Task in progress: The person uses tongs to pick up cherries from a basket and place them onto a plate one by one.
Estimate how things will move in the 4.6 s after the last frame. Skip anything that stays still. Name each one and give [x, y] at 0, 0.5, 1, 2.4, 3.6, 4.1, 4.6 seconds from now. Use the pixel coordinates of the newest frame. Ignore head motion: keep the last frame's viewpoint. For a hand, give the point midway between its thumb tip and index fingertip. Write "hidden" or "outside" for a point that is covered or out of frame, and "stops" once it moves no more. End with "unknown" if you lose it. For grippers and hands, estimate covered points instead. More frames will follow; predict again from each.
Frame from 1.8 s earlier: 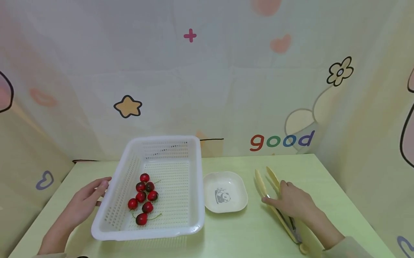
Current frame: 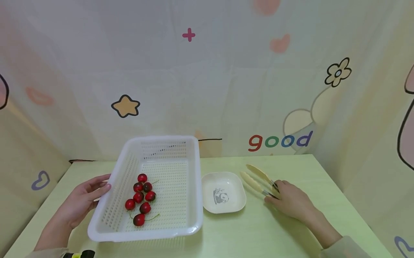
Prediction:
yellow and steel tongs: [273, 193] [271, 186] [264, 175] [242, 168] [208, 175] [196, 178] [183, 187]
right hand: [267, 190] [264, 182] [257, 171] [239, 167] [208, 173] [198, 177] [189, 186]

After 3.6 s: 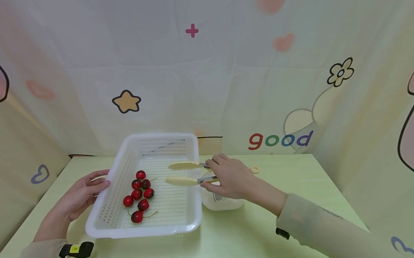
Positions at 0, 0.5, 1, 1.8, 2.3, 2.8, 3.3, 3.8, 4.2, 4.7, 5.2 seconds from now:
yellow and steel tongs: [207, 173] [195, 177] [182, 185] [167, 202] [165, 205] [163, 206] [165, 200] [173, 187] [187, 177] [203, 167] [215, 166]
red cherry: [137, 217] [137, 217] [137, 217] [137, 217] [134, 222] [134, 219] [132, 212] [136, 194] [148, 181] [163, 166] [175, 160]
right hand: [208, 172] [197, 176] [188, 184] [173, 200] [171, 204] [170, 203] [173, 197] [180, 185] [191, 177] [205, 168] [215, 166]

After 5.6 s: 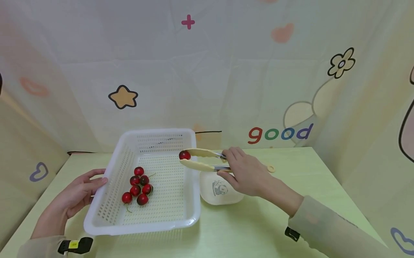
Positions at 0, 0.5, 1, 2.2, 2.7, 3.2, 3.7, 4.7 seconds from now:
yellow and steel tongs: [223, 163] [231, 168] [236, 170] [208, 169] [195, 170] [179, 180] [172, 189] [167, 192]
red cherry: [185, 156] [197, 163] [222, 186] stops
right hand: [222, 162] [228, 167] [233, 168] [209, 169] [197, 171] [184, 180] [177, 188] [173, 190]

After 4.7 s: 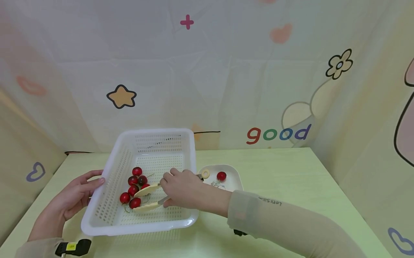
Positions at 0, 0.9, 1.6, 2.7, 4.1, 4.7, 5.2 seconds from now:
yellow and steel tongs: [165, 192] [166, 184] [179, 174] [211, 162] [245, 174] [249, 181] [248, 182]
red cherry: [135, 204] [130, 193] [139, 179] [167, 160] [206, 163] [209, 180] [209, 179]
right hand: [172, 191] [172, 183] [184, 174] [211, 163] [242, 173] [246, 180] [245, 181]

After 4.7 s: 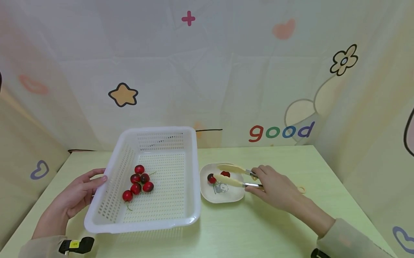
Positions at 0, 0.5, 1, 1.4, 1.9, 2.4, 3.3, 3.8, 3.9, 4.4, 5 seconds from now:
yellow and steel tongs: [252, 179] [250, 180] [246, 171] [237, 164] [217, 165] [205, 166] [185, 171] [178, 179] [176, 179] [171, 181] [172, 183]
right hand: [249, 179] [248, 179] [243, 169] [234, 163] [217, 165] [205, 166] [189, 171] [183, 178] [181, 179] [176, 181] [177, 184]

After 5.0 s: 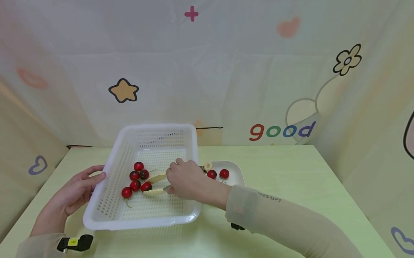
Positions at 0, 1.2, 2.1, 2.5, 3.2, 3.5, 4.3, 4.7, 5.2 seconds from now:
yellow and steel tongs: [171, 181] [176, 173] [197, 166] [209, 162] [235, 162] [243, 166] [251, 176] [253, 179] [252, 180]
red cherry: [146, 186] [139, 174] [156, 162] [169, 154] [197, 150] [207, 154] [218, 166] [220, 171] [219, 175]
right hand: [177, 182] [180, 173] [200, 167] [211, 163] [233, 163] [240, 166] [250, 176] [251, 179] [249, 180]

